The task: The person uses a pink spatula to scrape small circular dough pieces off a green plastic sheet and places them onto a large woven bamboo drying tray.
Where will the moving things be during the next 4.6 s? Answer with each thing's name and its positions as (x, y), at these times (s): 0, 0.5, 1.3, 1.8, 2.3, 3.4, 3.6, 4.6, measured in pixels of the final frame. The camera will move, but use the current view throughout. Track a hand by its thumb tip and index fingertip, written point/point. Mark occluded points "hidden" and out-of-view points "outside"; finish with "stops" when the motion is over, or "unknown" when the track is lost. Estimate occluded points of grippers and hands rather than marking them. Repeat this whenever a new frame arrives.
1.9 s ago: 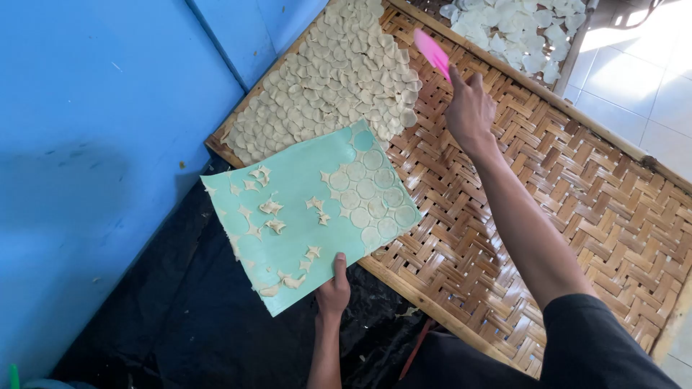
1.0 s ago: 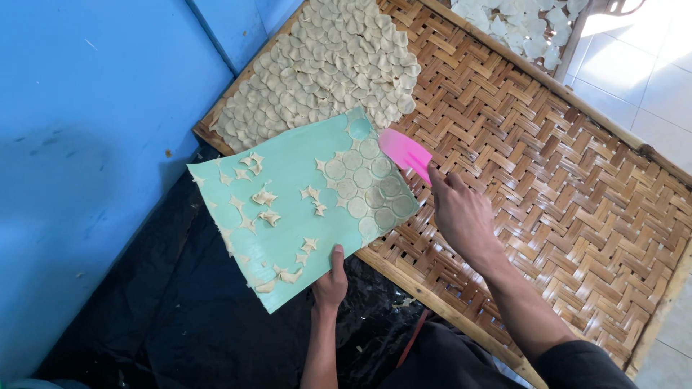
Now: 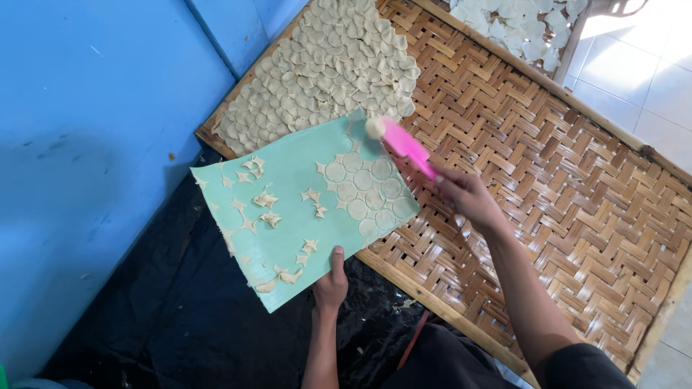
pink spatula: (408, 146) (433, 71) (385, 159) (370, 168) (364, 156) (374, 171) (371, 172) (371, 181)
round dough piece: (375, 128) (405, 53) hidden hidden hidden hidden hidden hidden
right hand: (438, 182)/(430, 167) (449, 102)/(449, 88) (425, 181)/(415, 165) (405, 196)/(394, 176) (399, 184)/(388, 162) (406, 197)/(401, 181) (403, 197)/(396, 181) (405, 202)/(391, 184)

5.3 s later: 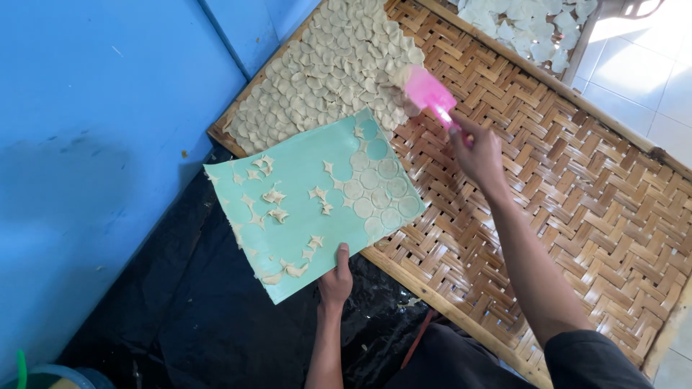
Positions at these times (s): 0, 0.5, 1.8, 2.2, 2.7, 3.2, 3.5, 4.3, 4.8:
pink spatula: (431, 94) (444, 55) (398, 162) (395, 166) (395, 168) (391, 162) (429, 99) (416, 24) (416, 15)
round dough piece: (400, 76) (417, 43) hidden hidden hidden hidden hidden hidden hidden
round dough piece: (360, 162) (360, 162) (360, 162) (360, 162) (361, 159) (355, 150) (402, 77) (386, 12) hidden
right hand: (455, 128)/(452, 116) (461, 81)/(459, 69) (426, 186)/(422, 173) (425, 186)/(420, 173) (426, 194)/(419, 177) (429, 190)/(420, 179) (452, 137)/(446, 123) (432, 48)/(431, 35) (441, 49)/(433, 28)

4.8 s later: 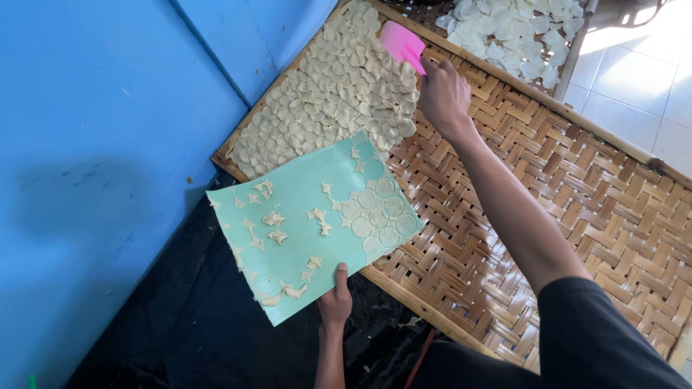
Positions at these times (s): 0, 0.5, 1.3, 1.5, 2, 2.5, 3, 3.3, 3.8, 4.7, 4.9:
pink spatula: (404, 45) (394, 168) (390, 209) (391, 213) (392, 217) (389, 206) (383, 206) (369, 200) (375, 205) (386, 207) (373, 206)
right hand: (430, 76)/(422, 56) (424, 192)/(419, 176) (427, 236)/(418, 218) (426, 239)/(419, 221) (426, 241)/(419, 225) (424, 234)/(414, 217) (424, 231)/(411, 215) (413, 217)/(396, 203) (414, 226)/(403, 210) (425, 230)/(414, 213) (410, 227)/(400, 212)

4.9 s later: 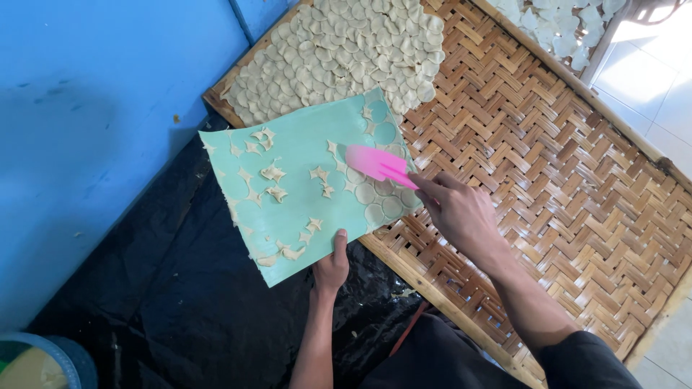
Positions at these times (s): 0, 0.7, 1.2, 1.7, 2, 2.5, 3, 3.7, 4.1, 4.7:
pink spatula: (382, 166) (394, 145) (395, 165) (386, 154) (399, 166) (397, 171) (394, 175) (462, 39) (460, 23) (447, 53)
round dough piece: (356, 174) (356, 174) (356, 174) (356, 174) (356, 174) (358, 173) (355, 169) (432, 16) (428, 8) hidden
right hand: (419, 192)/(410, 176) (427, 177)/(420, 159) (434, 194)/(423, 176) (423, 184)/(415, 166) (433, 192)/(430, 175) (437, 192)/(427, 174) (432, 194)/(425, 183) (478, 76)/(478, 62) (475, 52)/(476, 38) (474, 100)/(470, 75)

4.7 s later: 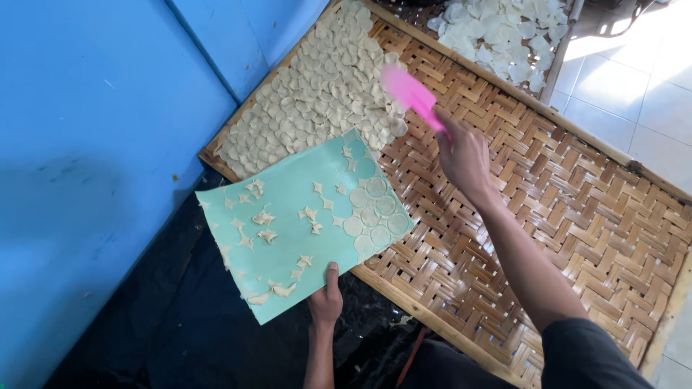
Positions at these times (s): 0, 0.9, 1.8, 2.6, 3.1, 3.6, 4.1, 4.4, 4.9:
pink spatula: (413, 95) (401, 199) (395, 200) (393, 197) (386, 194) (396, 196) (393, 203) (397, 180) (419, 57)
round dough piece: (359, 198) (359, 198) (359, 198) (359, 198) (359, 198) (361, 199) (355, 198) (360, 168) (393, 42)
right hand: (444, 134)/(437, 111) (432, 224)/(428, 208) (426, 223)/(425, 207) (433, 220)/(419, 203) (430, 219)/(414, 201) (438, 215)/(424, 197) (435, 221)/(423, 208) (437, 202)/(426, 195) (438, 83)/(441, 74)

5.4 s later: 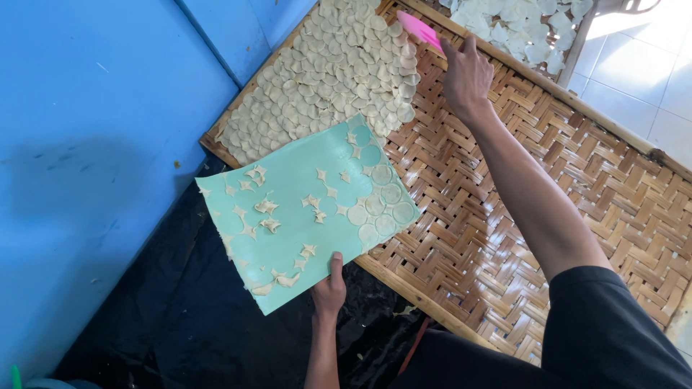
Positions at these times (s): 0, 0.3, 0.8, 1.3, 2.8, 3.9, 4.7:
pink spatula: (422, 31) (422, 39) (391, 194) (367, 209) (362, 214) (347, 191) (358, 208)
green plastic sheet: (307, 211) (310, 209) (258, 236) (264, 233) stops
left hand: (337, 255)/(333, 243) (336, 252)/(345, 253) (323, 263)/(328, 251) stops
right hand: (461, 57)/(444, 37) (457, 81)/(449, 58) (433, 227)/(427, 208) (415, 236)/(402, 215) (408, 250)/(395, 224) (390, 219)/(376, 201) (410, 231)/(392, 215)

